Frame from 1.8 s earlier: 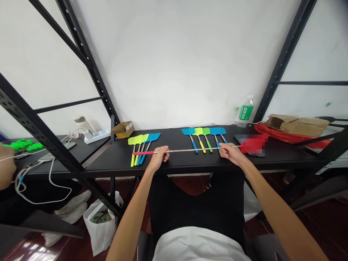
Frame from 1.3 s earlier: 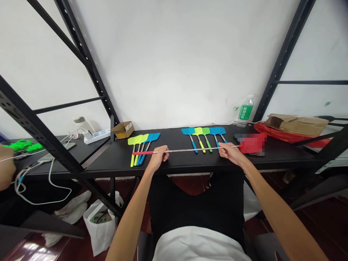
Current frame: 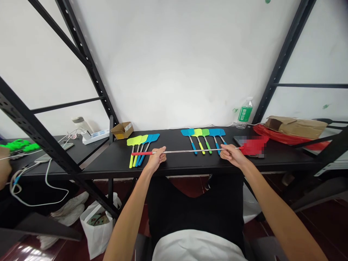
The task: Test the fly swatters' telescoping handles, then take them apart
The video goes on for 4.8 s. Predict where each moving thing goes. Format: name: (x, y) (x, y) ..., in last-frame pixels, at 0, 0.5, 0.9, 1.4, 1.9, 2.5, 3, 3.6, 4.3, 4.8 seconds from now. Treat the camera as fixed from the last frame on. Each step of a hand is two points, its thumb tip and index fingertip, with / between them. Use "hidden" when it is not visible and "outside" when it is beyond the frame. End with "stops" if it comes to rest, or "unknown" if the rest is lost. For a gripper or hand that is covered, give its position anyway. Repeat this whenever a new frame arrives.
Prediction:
left hand: (166, 146)/(159, 157) (159, 145)/(152, 157) (156, 144)/(148, 155) (160, 145)/(152, 155) (162, 145)/(157, 154) (164, 147)/(160, 155) stops
right hand: (220, 144)/(229, 155) (227, 141)/(236, 153) (226, 142)/(235, 153) (227, 143)/(236, 154) (226, 143)/(234, 153) (226, 142)/(231, 152) stops

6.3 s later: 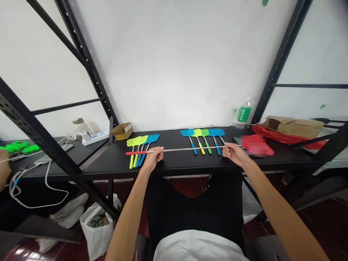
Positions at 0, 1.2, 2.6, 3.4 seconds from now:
left hand: (164, 147)/(160, 155) (164, 147)/(160, 155) (165, 148)/(160, 154) (153, 141)/(156, 146)
right hand: (224, 143)/(229, 152) (224, 143)/(229, 151) (226, 140)/(230, 149) (242, 132)/(239, 137)

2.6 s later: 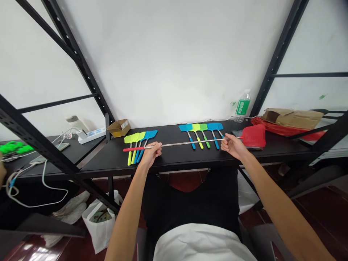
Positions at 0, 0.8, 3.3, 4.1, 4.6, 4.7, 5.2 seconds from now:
red fly swatter: (196, 142) (201, 138) (196, 146) (200, 151) (191, 148) (192, 147) (194, 146)
left hand: (162, 143)/(157, 150) (149, 136)/(152, 142) (151, 155)/(149, 149) (163, 165)/(160, 158) (137, 164)/(137, 160) (138, 166)/(140, 159) (145, 163)/(147, 157)
right hand: (224, 133)/(228, 142) (241, 125)/(237, 130) (235, 136)/(235, 136) (231, 137)/(236, 136) (248, 131)/(244, 127) stops

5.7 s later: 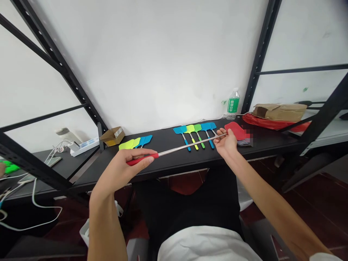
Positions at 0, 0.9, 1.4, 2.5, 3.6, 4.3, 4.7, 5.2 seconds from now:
red fly swatter: (191, 145) (182, 139) (194, 149) (192, 147) (189, 146) (186, 148) (181, 150) (179, 151)
left hand: (152, 159)/(154, 155) (130, 159)/(135, 156) (137, 167)/(139, 161) (140, 163)/(141, 160) (154, 159)/(153, 157) (154, 159)/(152, 157) (155, 160)/(154, 158) (158, 159)/(157, 158)
right hand: (229, 130)/(223, 129) (243, 118)/(241, 114) (253, 130)/(249, 124) (244, 132)/(237, 124) (227, 135)/(221, 129) (220, 135)/(214, 131) (208, 141)/(201, 136) (205, 143)/(197, 138)

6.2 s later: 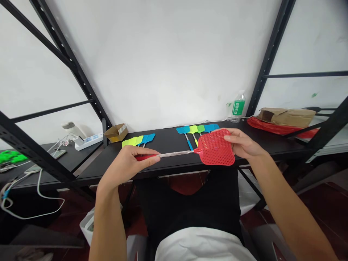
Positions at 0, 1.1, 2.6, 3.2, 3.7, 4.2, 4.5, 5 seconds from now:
red fly swatter: (185, 152) (193, 153) (192, 153) (192, 155) (193, 155) (201, 151) (215, 152) (185, 136)
left hand: (160, 159)/(159, 157) (165, 159)/(165, 159) (163, 160)/(163, 160) (169, 160)/(168, 161) (173, 159)/(172, 160) (180, 158)/(180, 158) (194, 170)/(200, 165) (183, 149)/(185, 148)
right hand: (223, 137)/(214, 134) (220, 144)/(209, 137) (217, 144)/(206, 137) (213, 146)/(202, 138) (213, 147)/(201, 139) (216, 142)/(208, 136) (225, 130)/(220, 126) (248, 120)/(244, 119)

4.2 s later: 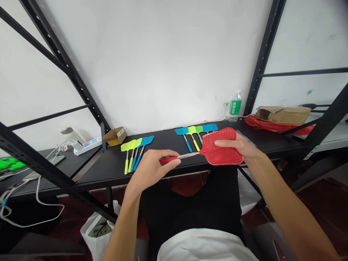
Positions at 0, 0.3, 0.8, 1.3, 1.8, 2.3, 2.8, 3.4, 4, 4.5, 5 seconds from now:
red fly swatter: (200, 152) (214, 152) (184, 137) (180, 138) stops
blue fly swatter: (142, 149) (142, 149) (142, 149) (142, 149) (142, 149) (142, 149) (144, 148) (148, 150) (195, 140) (199, 143) (202, 146)
left hand: (180, 160)/(180, 160) (194, 171)/(199, 166) (182, 151)/(184, 149) (183, 143)/(183, 142) (183, 143)/(183, 142) (154, 147)/(153, 145) (143, 157)/(139, 159) (146, 159)/(143, 160) (184, 156)/(182, 158) (191, 159)/(188, 156) (193, 159)/(192, 159)
right hand: (215, 142)/(206, 137) (223, 130)/(218, 126) (245, 119)/(241, 119) (245, 118)/(241, 118) (236, 122)/(232, 122) (231, 125)/(227, 125) (218, 131)/(216, 131) (216, 132)/(214, 133) (201, 136)/(196, 142) (196, 139)/(194, 145) (195, 142)/(204, 151)

